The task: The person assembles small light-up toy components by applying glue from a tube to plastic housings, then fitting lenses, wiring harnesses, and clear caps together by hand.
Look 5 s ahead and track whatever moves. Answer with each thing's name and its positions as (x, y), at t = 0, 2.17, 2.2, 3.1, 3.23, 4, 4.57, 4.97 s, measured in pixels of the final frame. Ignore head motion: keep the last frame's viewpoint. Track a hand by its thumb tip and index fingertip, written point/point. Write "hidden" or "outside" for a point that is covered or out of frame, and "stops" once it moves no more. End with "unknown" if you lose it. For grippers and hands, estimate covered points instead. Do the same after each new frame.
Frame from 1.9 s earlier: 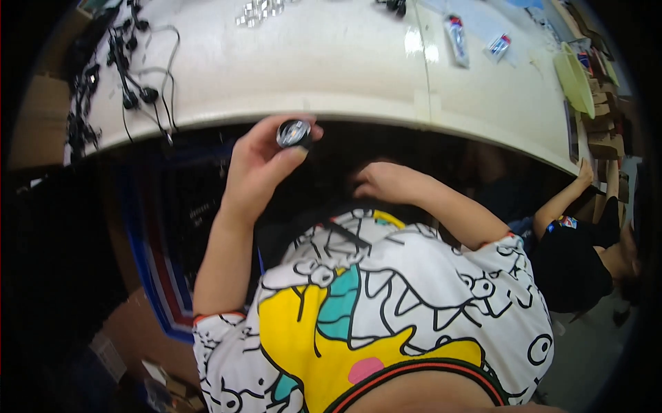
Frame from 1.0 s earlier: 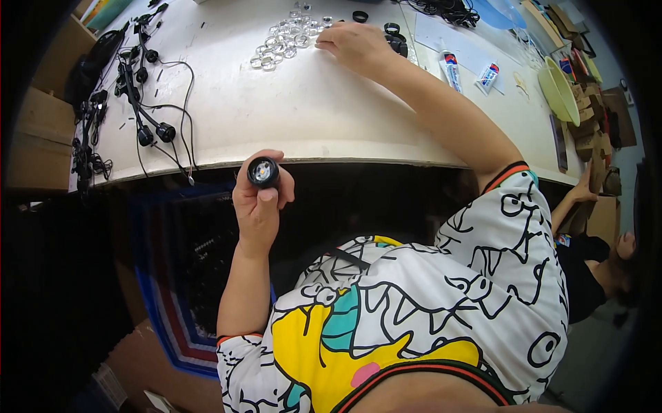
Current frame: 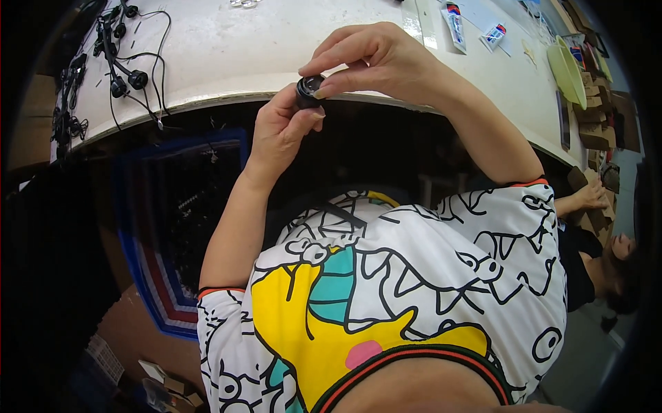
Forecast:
black lamp housing with cable: (308, 92) (320, 129) (319, 128) (334, 147) (334, 139) (398, 122) (432, 100) (597, 144)
clear round lens: (311, 83) (314, 98) (317, 97) hidden hidden hidden hidden hidden
black ring cap: hidden (360, 44) (357, 55) (348, 125) (348, 120) (378, 107) (373, 74) (472, 36)
left hand: (321, 108)/(323, 100) (319, 119)/(327, 102) (322, 119)/(330, 103) (347, 135)/(349, 119) (344, 132)/(346, 116) (329, 122)/(326, 110) (300, 93)/(304, 83) (225, 72)/(264, 28)
right hand: (329, 89)/(313, 76) (371, 43)/(359, 30) (373, 42)/(356, 34) (356, 131)/(352, 98) (354, 128)/(358, 97) (338, 120)/(346, 80) (332, 115)/(329, 78) (521, 30)/(487, 15)

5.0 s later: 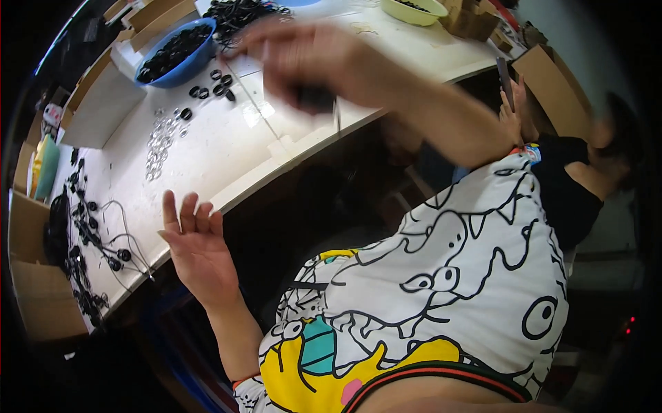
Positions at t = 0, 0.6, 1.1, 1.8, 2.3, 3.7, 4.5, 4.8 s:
black lamp housing with cable: (313, 98) (377, 68) (361, 12) (358, 0) (358, 0) hidden hidden hidden
black lamp housing with cable: hidden hidden hidden (72, 246) (39, 260) (133, 297) (255, 253) hidden
black ring cap: (269, 92) (336, 28) (360, 10) outside hidden hidden hidden hidden
left hand: (159, 238)/(169, 194) (187, 235)/(185, 221) (96, 265)/(91, 263) (80, 239)/(87, 241) (46, 265)/(40, 257) (132, 310)/(121, 274) (270, 251)/(248, 229) (229, 252)/(227, 246)
right hand: (268, 66)/(250, 81) outside (358, 33)/(351, 25) (213, 146)/(207, 148) (208, 127)/(198, 123) (297, 230)/(290, 227) (232, 250)/(231, 247) (243, 249)/(247, 244)

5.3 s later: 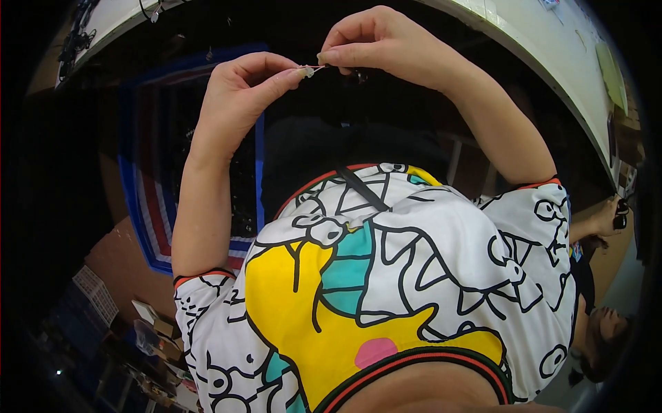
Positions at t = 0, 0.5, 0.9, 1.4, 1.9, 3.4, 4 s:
black lamp housing with cable: hidden hidden hidden hidden hidden (319, 46) (294, 37)
left hand: (298, 74)/(300, 68) (303, 80)/(302, 77) (311, 78)/(308, 74) (312, 63)/(315, 59) (306, 57)/(309, 57) (325, 42)/(336, 34) (343, 43)/(338, 33)
right hand: (331, 57)/(330, 64) (332, 70)/(342, 79) (339, 68)/(346, 78) (336, 56)/(326, 59) (329, 58)/(325, 50) (364, 73)/(359, 69) outside

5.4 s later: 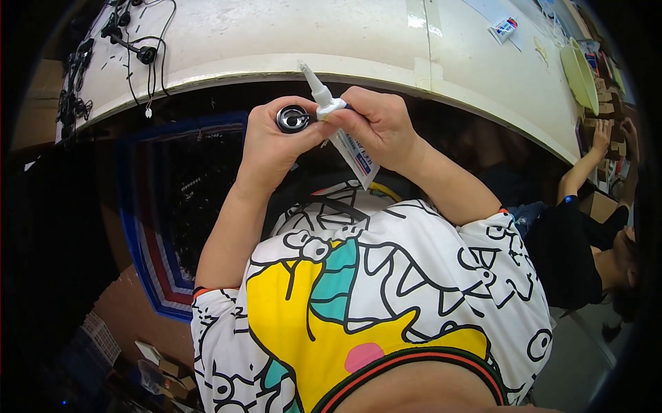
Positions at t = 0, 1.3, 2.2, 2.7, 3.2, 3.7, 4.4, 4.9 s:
black lamp housing with cable: (292, 120) (288, 120) (281, 98) (284, 104) (289, 91) (272, 91) (290, 118) (298, 138)
large white glue tube: (346, 139) (381, 141) (395, 129) (461, 28) (477, 23) (477, 23) (477, 23) hidden
left hand: (333, 128)/(324, 116) (323, 129)/(324, 109) (321, 106)/(313, 85) (305, 120)/(303, 79) (311, 110)/(302, 60) (300, 110)/(291, 73) (318, 143)/(306, 96) (298, 159)/(321, 122)
right hand: (331, 120)/(342, 117) (344, 96)/(374, 134) (364, 92)/(369, 119) (458, 5)/(462, 12) (324, 155)/(314, 135) (307, 163)/(302, 139) (327, 150)/(322, 145) (333, 151)/(327, 146)

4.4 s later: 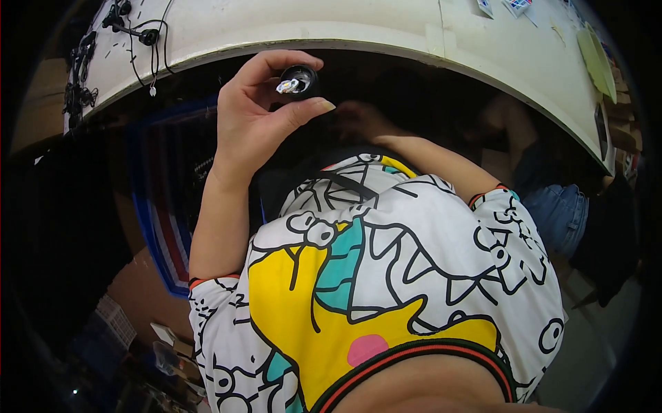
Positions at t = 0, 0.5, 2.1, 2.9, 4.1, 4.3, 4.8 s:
black lamp housing with cable: (299, 82) (308, 100) (318, 106) (330, 111) (306, 119) (301, 108) (275, 76)
left hand: (328, 105)/(315, 60) (307, 119)/(330, 86) (305, 114)/(336, 93) (322, 108)/(348, 98) (305, 121)/(322, 109) (300, 110)/(317, 98) (294, 89)/(290, 58)
right hand: (337, 126)/(332, 120) (343, 127)/(337, 123) (344, 127)/(336, 123) (340, 132)/(334, 128) (340, 127)/(337, 128) (340, 126)/(341, 129) (360, 120)/(350, 113)

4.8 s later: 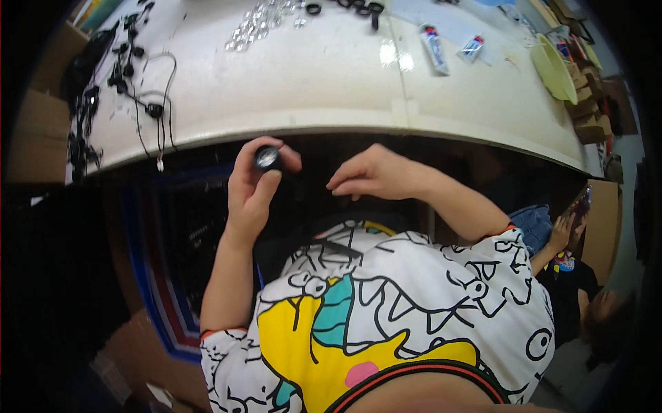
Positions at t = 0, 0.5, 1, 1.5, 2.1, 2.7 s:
black lamp housing with cable: (267, 158) (247, 159) (292, 136) (299, 141) (284, 151) (305, 151)
clear round lens: hidden (305, 25) (294, 118) (299, 136) (284, 147) (306, 145)
black ring cap: (374, 21) (374, 21) (374, 21) (374, 21) (332, 53) (319, 92)
left hand: (284, 170)/(279, 140) (265, 171)/(260, 142) (305, 151)/(307, 138) (307, 157)/(314, 140) (293, 166)/(302, 146) (309, 168)/(318, 156)
right hand: (343, 188)/(334, 183) (301, 32)/(308, 22) (311, 123)/(295, 109) (336, 89)/(323, 67) (333, 50)/(327, 48) (334, 104)/(319, 86)

